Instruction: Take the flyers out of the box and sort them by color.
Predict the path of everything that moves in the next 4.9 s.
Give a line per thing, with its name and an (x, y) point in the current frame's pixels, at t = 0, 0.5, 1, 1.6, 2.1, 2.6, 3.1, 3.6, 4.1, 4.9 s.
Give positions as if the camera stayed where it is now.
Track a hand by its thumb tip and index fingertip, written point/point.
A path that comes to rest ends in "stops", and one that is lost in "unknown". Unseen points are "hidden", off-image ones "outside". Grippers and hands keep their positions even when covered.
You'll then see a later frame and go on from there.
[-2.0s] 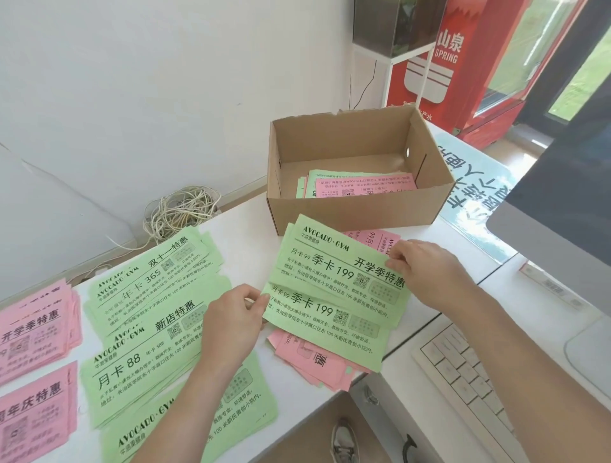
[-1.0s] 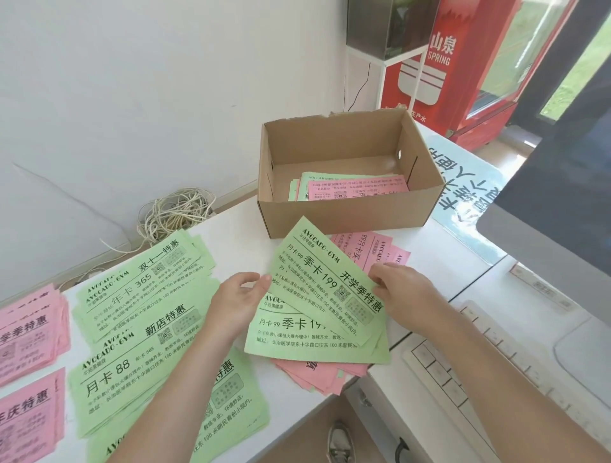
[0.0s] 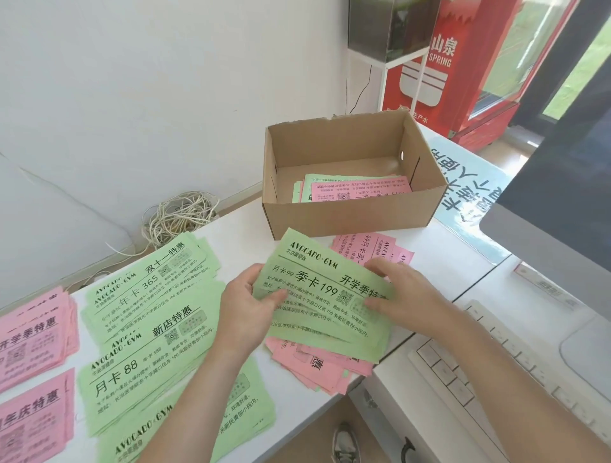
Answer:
bunch of green 199 flyers: (325, 293) (330, 297) (329, 269) (201, 334) (94, 425) (220, 354) (215, 427) (214, 428) (191, 426) (191, 426)
bunch of pink anniversary flyers: hidden (342, 300) (342, 300) (342, 300) (342, 300) (342, 300) (342, 300) (342, 300) (342, 300) (357, 294)
left hand: (284, 295)/(287, 276) (288, 308)/(287, 282) (284, 283)/(288, 267) (97, 370)/(53, 338) outside outside/(117, 450) outside/(129, 454) outside (354, 369)/(336, 299) (321, 342)/(337, 323)
right hand: (366, 294)/(360, 275) (378, 291)/(375, 250) (385, 270)/(381, 224) (243, 310)/(221, 297) (117, 402)/(96, 395) (245, 352)/(236, 341) (248, 377)/(251, 357) (253, 414)/(254, 377) (382, 332)/(370, 299) (378, 292)/(363, 296)

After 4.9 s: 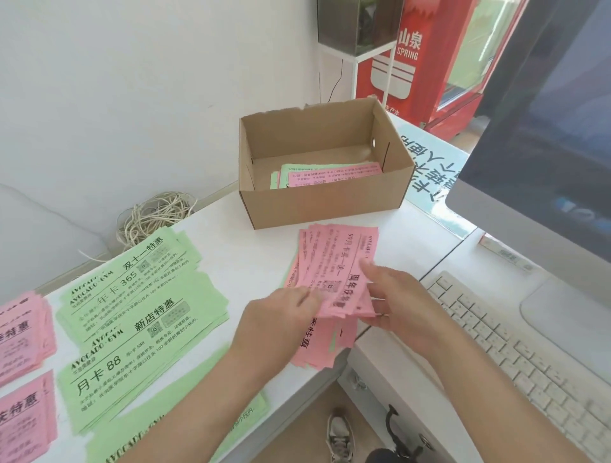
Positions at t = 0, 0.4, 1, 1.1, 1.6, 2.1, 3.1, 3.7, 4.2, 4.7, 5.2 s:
bunch of pink anniversary flyers: (336, 271) (341, 291) (331, 273) (330, 272) (322, 280) (335, 288) (333, 296) (333, 294) (355, 262) (381, 255) (342, 262)
left hand: (304, 320)/(318, 300) (285, 289)/(251, 228) (264, 276)/(263, 287) (263, 273)/(269, 287) (253, 286)/(264, 276) (278, 286)/(280, 278) (281, 308)/(293, 295) (282, 306)/(300, 284) (289, 295)/(271, 245) (293, 290)/(283, 256) (225, 289)/(244, 261)
right hand: (355, 266)/(342, 272) (366, 278)/(340, 261) (375, 238)/(348, 229) (366, 230)/(343, 225) (355, 253)/(350, 248) (366, 289)/(359, 267) (354, 300)/(349, 258) (351, 302)/(343, 259) (406, 254)/(392, 245) (454, 248)/(442, 232) (423, 265)/(405, 250)

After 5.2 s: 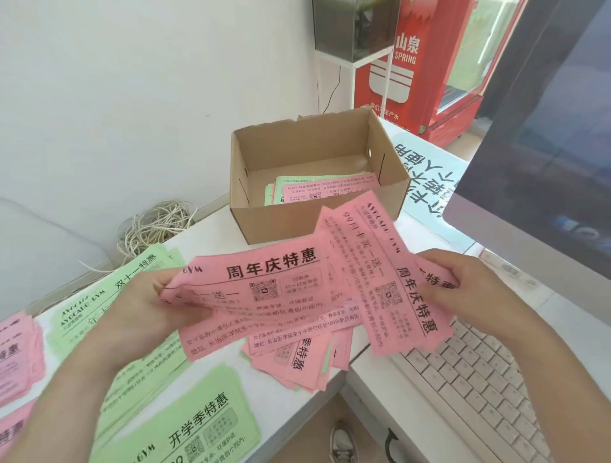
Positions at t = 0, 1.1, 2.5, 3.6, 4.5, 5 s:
bunch of pink anniversary flyers: (334, 284) (371, 273) (308, 324) (309, 286) (185, 332) (216, 357)
left hand: (212, 316)/(230, 288) (289, 327)/(270, 275) (261, 312)/(275, 279) (262, 301)/(255, 263) (73, 362)/(37, 339) outside/(113, 448)
right hand: (419, 286)/(400, 271) (433, 266)/(418, 259) (318, 295)/(321, 289) (354, 270)/(351, 243) (240, 300)/(202, 264) (246, 335)/(228, 322)

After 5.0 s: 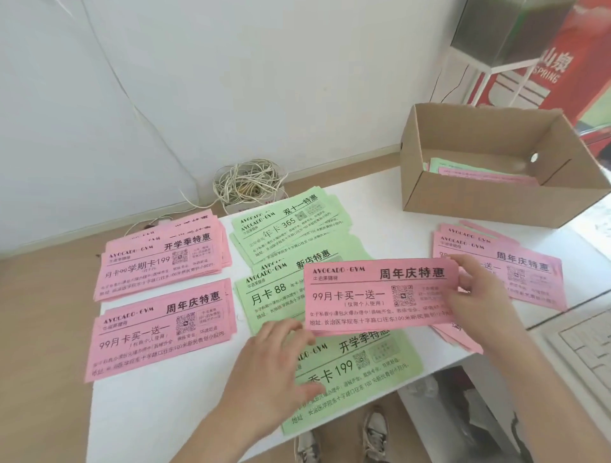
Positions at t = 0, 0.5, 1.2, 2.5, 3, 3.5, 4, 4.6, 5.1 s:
bunch of pink anniversary flyers: (382, 294) (248, 319) (141, 335) (271, 296) stops
thin bunch of pink anniversary flyers: (501, 267) (501, 267) (501, 267) (501, 267) (479, 282) (488, 284) (508, 298) (571, 259) (547, 292)
bunch of pink 199 flyers: (455, 302) (455, 302) (455, 302) (455, 302) (455, 302) (455, 302) (455, 302) (455, 302) (461, 276)
left hand: (328, 376)/(319, 331) (209, 325)/(199, 300) (149, 354)/(144, 329) (471, 333)/(458, 279) (484, 296)/(487, 243) (474, 294)/(483, 251) (471, 272)/(473, 272) (475, 323)/(459, 281) (469, 302)/(452, 301)
right hand: (446, 279)/(432, 263) (329, 298)/(305, 264) (222, 353)/(214, 339) (534, 303)/(520, 260) (536, 287)/(517, 268) (554, 279)/(536, 276) (570, 301)/(568, 306) outside/(602, 260) (577, 302)/(605, 260)

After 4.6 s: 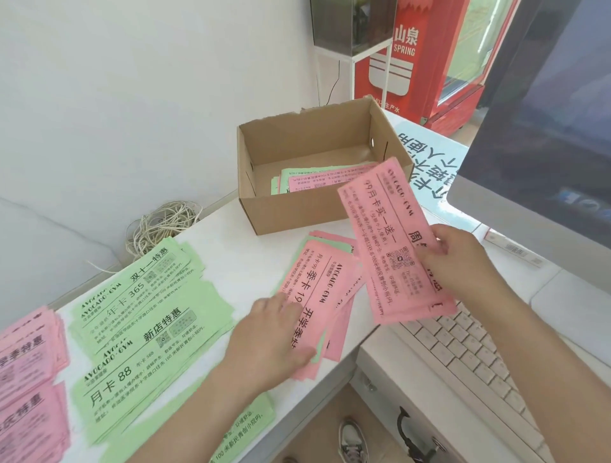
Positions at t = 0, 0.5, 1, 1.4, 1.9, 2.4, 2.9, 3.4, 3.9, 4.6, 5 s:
thin bunch of pink anniversary flyers: (393, 243) (380, 282) (361, 299) (343, 283) (287, 280) outside outside outside outside outside outside
bunch of pink 199 flyers: (310, 301) (304, 294) (278, 286) (324, 296) (272, 303) outside (36, 407) (59, 395) outside outside (44, 383)
left hand: (317, 343)/(303, 300) (304, 323)/(298, 324) (284, 315)/(285, 319) (351, 356)/(347, 327) (182, 306)/(170, 266) outside outside outside outside outside outside
right hand: (421, 244)/(405, 242) (392, 292)/(404, 242) (375, 300)/(361, 296) (346, 302)/(341, 309) (287, 276)/(286, 290) (25, 450)/outside (34, 394)/outside (60, 375)/(20, 396) outside (11, 450)/outside (61, 377)/(46, 377)

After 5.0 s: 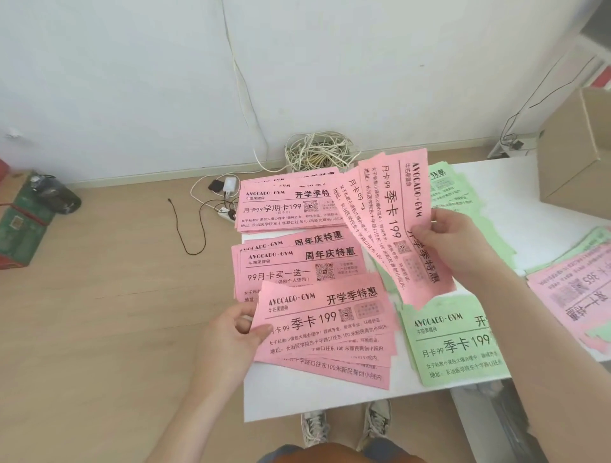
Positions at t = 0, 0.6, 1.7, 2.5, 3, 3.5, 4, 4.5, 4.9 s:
bunch of pink 199 flyers: (396, 227) (392, 262) (401, 350) (300, 280) (277, 196) (287, 204) stops
small stack of pink 199 flyers: (325, 329) (315, 351) (319, 362) (319, 362) (319, 362) (319, 362) (320, 354) (318, 341) (320, 361)
left hand: (270, 327)/(269, 312) (247, 329)/(241, 349) (317, 300)/(323, 304) (248, 279)/(246, 263) (232, 199)/(226, 178) (333, 342)/(339, 313) (338, 378)/(340, 325) (279, 315)/(283, 318) (330, 405)/(328, 366)
right hand: (412, 230)/(406, 224) (420, 264)/(408, 257) (432, 339)/(437, 331) (364, 269)/(358, 232) (353, 285)/(353, 242) (383, 362)/(398, 335) (375, 408)/(395, 359) (398, 386)/(401, 357) (403, 368)/(400, 351)

